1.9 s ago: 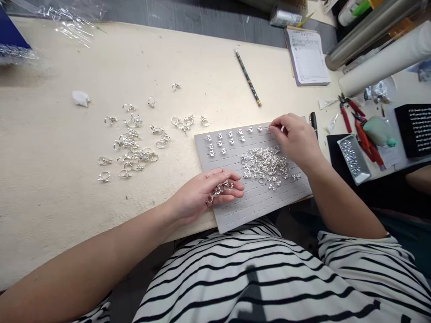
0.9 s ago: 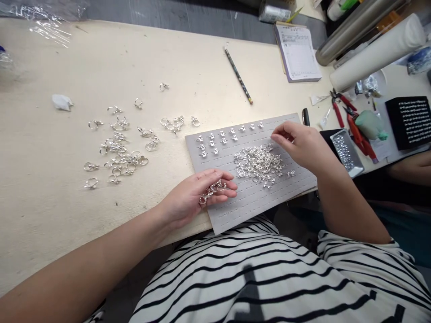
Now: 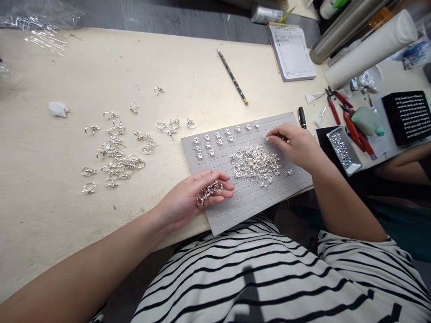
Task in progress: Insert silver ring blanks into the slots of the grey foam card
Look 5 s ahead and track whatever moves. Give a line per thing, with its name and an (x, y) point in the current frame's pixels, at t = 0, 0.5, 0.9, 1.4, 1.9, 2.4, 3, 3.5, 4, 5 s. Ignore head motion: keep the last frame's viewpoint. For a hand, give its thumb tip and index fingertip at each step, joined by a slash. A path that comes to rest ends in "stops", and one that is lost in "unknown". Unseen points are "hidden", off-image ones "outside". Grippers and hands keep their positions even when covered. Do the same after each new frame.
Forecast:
handful of silver ring blanks: (209, 192) (209, 192) (209, 192) (209, 192) (209, 193) (211, 190) (208, 184) (206, 181) (205, 180) hidden
silver ring blank: (267, 140) (267, 142) (267, 144) (265, 125) stops
silver ring blank: hidden hidden hidden hidden hidden hidden (229, 175) (227, 175) (224, 177) (273, 121)
left hand: (221, 172)/(228, 180) (222, 172)/(229, 180) (222, 172)/(229, 180) (222, 171)/(229, 180) (226, 180)/(232, 173) (217, 176)/(231, 163) (229, 178)/(229, 179) (225, 176)/(223, 181) stops
right hand: (269, 137)/(266, 140) (269, 135)/(276, 143) (267, 144)/(271, 145) (268, 123)/(265, 129) (274, 136)/(266, 136) (229, 183)/(221, 176) (234, 176)/(228, 176) (228, 185)/(227, 176) (227, 183)/(222, 179) (274, 125)/(269, 119)

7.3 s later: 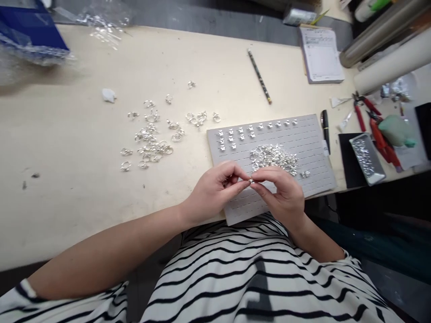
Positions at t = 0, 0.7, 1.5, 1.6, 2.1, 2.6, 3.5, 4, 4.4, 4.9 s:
silver ring blank: (251, 181) (302, 121) stops
silver ring blank: hidden hidden hidden hidden (251, 171) (249, 177) (311, 119) stops
silver ring blank: hidden hidden hidden hidden hidden hidden hidden hidden (251, 168) (248, 177)
left hand: (249, 183)/(247, 185) (251, 178)/(246, 182) (225, 145)/(252, 154) (224, 145)/(252, 155) (250, 174)/(250, 171) (248, 179)/(246, 179) (233, 154)/(251, 161) (228, 151)/(256, 157) (250, 173)/(254, 167) (248, 178)/(244, 182)
right hand: (251, 187)/(250, 180) (303, 126)/(301, 121) (258, 172)/(249, 165) (249, 176)/(241, 170) (253, 175)/(251, 171) (254, 180)/(245, 177) (313, 124)/(316, 110) (250, 180)/(238, 174) (256, 169)/(254, 167) (252, 181)/(245, 176)

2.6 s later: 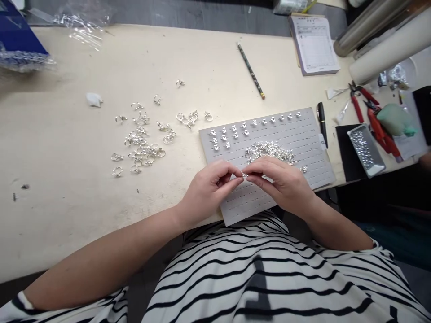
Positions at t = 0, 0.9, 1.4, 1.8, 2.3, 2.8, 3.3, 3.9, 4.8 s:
handful of silver ring blanks: (221, 179) (222, 184) (228, 185) (225, 184) (222, 182) (219, 179) (221, 177) (222, 176) (222, 184)
pile of silver ring blanks: (269, 153) (269, 153) (269, 153) (269, 153) (269, 153) (269, 153) (269, 153) (261, 157) (281, 166)
silver ring blank: (244, 176) (307, 113) stops
silver ring blank: hidden hidden hidden (245, 167) (242, 176) (251, 163) (257, 130) stops
left hand: (243, 179)/(241, 178) (226, 154)/(246, 160) (221, 151)/(251, 155) (245, 173)/(249, 166) (243, 178)/(240, 182) (245, 176)/(243, 169) (242, 174)/(242, 175) stops
right hand: (249, 179)/(240, 177) (309, 117)/(312, 104) (245, 179)/(232, 174) (250, 168)/(248, 167) (247, 181)/(239, 176) (254, 164)/(248, 160) (259, 132)/(256, 132) (247, 163)/(246, 147) (285, 151)/(279, 142)

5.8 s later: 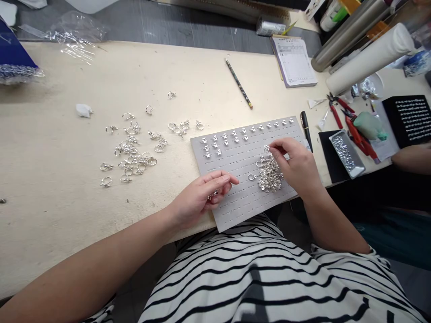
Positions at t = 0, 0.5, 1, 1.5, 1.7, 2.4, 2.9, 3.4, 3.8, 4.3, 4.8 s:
silver ring blank: (267, 148) (235, 180) (235, 189) (238, 186) (237, 151) (226, 148) (222, 151) (227, 150) stops
right hand: (272, 150)/(268, 150) (243, 181)/(238, 180) (242, 191)/(234, 187) (242, 187)/(236, 181) (242, 155)/(239, 154) (229, 143)/(229, 143) (233, 168)/(229, 169) (231, 150)/(230, 152) (233, 149)/(234, 152) stops

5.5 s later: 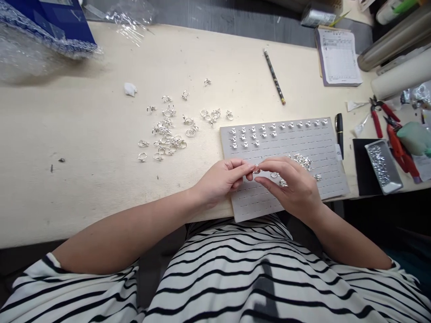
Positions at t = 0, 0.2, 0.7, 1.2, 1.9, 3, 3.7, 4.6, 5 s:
silver ring blank: (257, 169) (255, 171) (255, 168) (287, 135) (282, 133) stops
silver ring blank: hidden hidden hidden hidden hidden (294, 145) (294, 132) stops
left hand: (261, 163)/(252, 178) (261, 165)/(255, 180) (261, 165)/(254, 177) (259, 170)/(261, 170) (259, 170)/(258, 176) stops
right hand: (258, 179)/(257, 169) (259, 176)/(255, 170) (258, 173)/(257, 171) (288, 139)/(287, 137) (284, 136)/(280, 132) (302, 143)/(299, 143) (298, 130)/(292, 132) (312, 133)/(308, 134) (301, 149)/(299, 152)

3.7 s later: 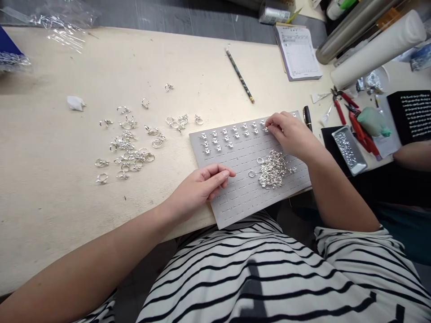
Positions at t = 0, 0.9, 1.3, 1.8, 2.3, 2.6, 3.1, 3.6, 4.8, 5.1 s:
silver ring blank: hidden hidden (273, 147) (277, 131) (273, 130) (273, 126) stops
silver ring blank: hidden hidden hidden hidden hidden hidden hidden (274, 152) (281, 126) (281, 126)
right hand: (270, 127)/(265, 130) (282, 129)/(279, 130) (275, 145)/(273, 148) (285, 133)/(275, 129) (274, 132)/(273, 134) (275, 124)/(272, 127) (273, 123)/(278, 132) (276, 151)/(277, 153) (283, 128)/(283, 129) (284, 130)/(283, 129)

